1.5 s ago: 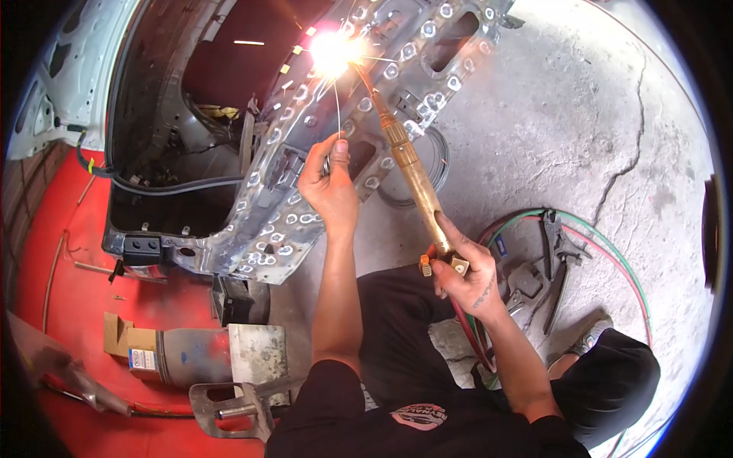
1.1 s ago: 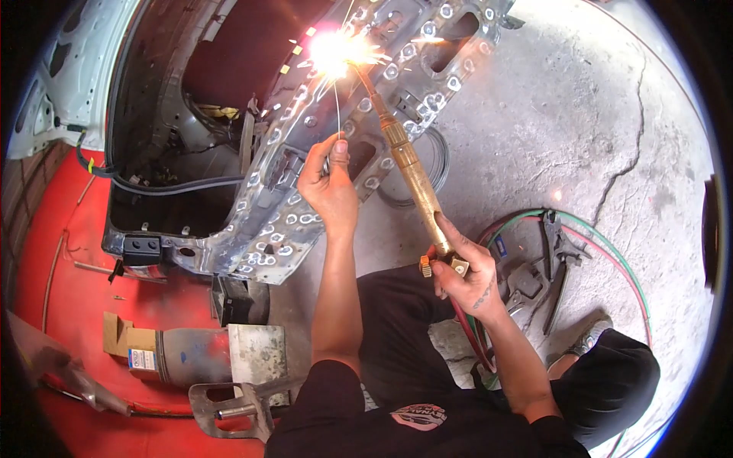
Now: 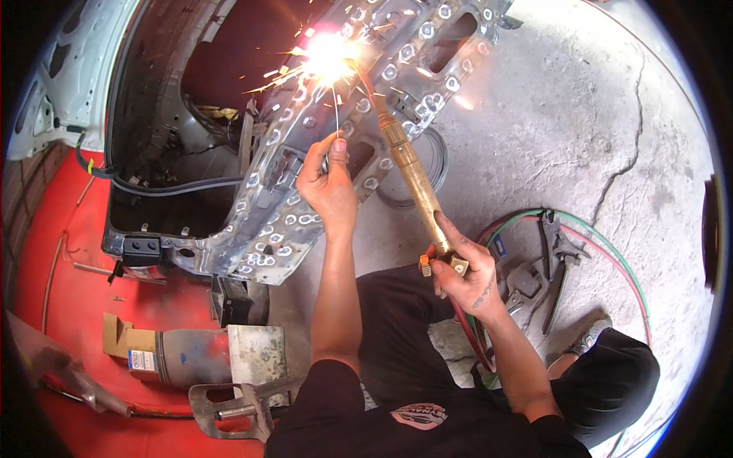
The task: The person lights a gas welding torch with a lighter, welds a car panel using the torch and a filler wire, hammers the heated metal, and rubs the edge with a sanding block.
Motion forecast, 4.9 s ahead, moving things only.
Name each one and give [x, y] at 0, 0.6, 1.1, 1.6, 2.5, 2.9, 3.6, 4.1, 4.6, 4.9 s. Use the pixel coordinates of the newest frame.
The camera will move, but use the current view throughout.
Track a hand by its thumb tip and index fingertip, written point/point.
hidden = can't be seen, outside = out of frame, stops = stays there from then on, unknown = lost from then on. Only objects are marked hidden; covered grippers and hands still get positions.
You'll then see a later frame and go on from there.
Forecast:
brass gas welding torch: [410, 168] [409, 169] [409, 170] [478, 167] [583, 172] [608, 205] [604, 239] [606, 253] stops
thin filler wire: [337, 113] [336, 113] [335, 113] [335, 112] [436, 137] [484, 167] hidden hidden hidden hidden
body hammer: [558, 289] [558, 289] [558, 289] [558, 289] [558, 289] [558, 289] [558, 289] [557, 287] [466, 157] [243, 76]
left hand: [340, 142]/[340, 136] [341, 142]/[340, 135] [340, 142]/[340, 135] [340, 142]/[339, 135] [424, 178]/[425, 168] [470, 199]/[470, 190] [501, 236]/[500, 233] [509, 233]/[504, 210] [449, 395]/[474, 386] [472, 345]/[490, 331]

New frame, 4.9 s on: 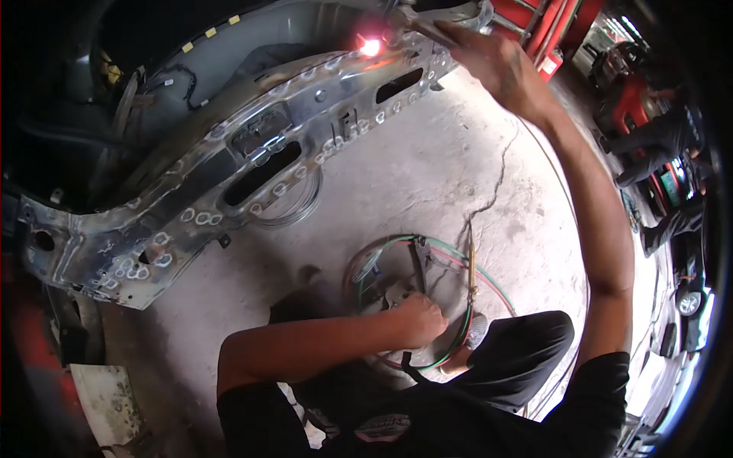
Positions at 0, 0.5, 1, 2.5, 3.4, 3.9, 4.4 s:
body hammer: [433, 33] [401, 11] [401, 11] [411, 71] [445, 247] [448, 279] [448, 279]
left hand: [424, 333]/[434, 318] [427, 350]/[436, 336] [429, 346]/[434, 336] [420, 346]/[430, 329] [419, 318]/[416, 305] [413, 319]/[412, 312] [412, 295]/[406, 287]
right hand: [457, 52]/[444, 23] [430, 19]/[413, 1] [425, 23]/[403, 11] [426, 95]/[426, 63] [461, 151]/[463, 131] [412, 281]/[411, 271] [402, 290]/[406, 289]

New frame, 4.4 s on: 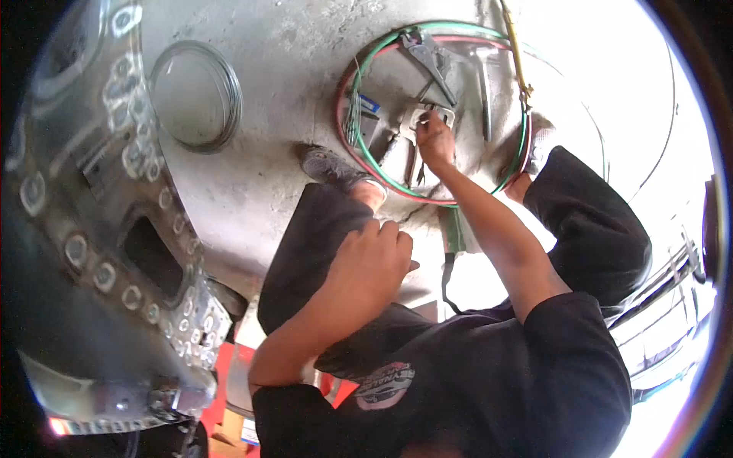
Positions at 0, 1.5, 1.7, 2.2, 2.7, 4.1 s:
left hand: [410, 267]/[400, 250] outside outside [303, 424]/[298, 419] [319, 405]/[311, 396] outside/[265, 453]
right hand: [419, 125]/[425, 117] [506, 372]/[502, 361] [512, 390]/[507, 374] [443, 411]/[452, 391] [424, 368]/[428, 357] outside/[362, 444]

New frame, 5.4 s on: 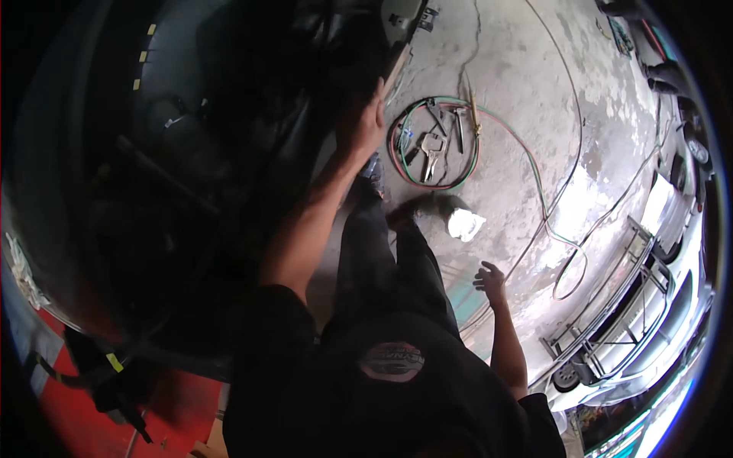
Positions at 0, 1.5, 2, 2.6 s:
wooden wire brush: [392, 76] [407, 125] [389, 136] [400, 107]
left hand: [376, 116]/[374, 92] [371, 274]/[369, 256] [364, 274]/[364, 261] [359, 269]/[362, 255]
right hand: [480, 268]/[481, 260] [397, 159]/[399, 149] [388, 149]/[398, 138] [387, 142]/[402, 127]

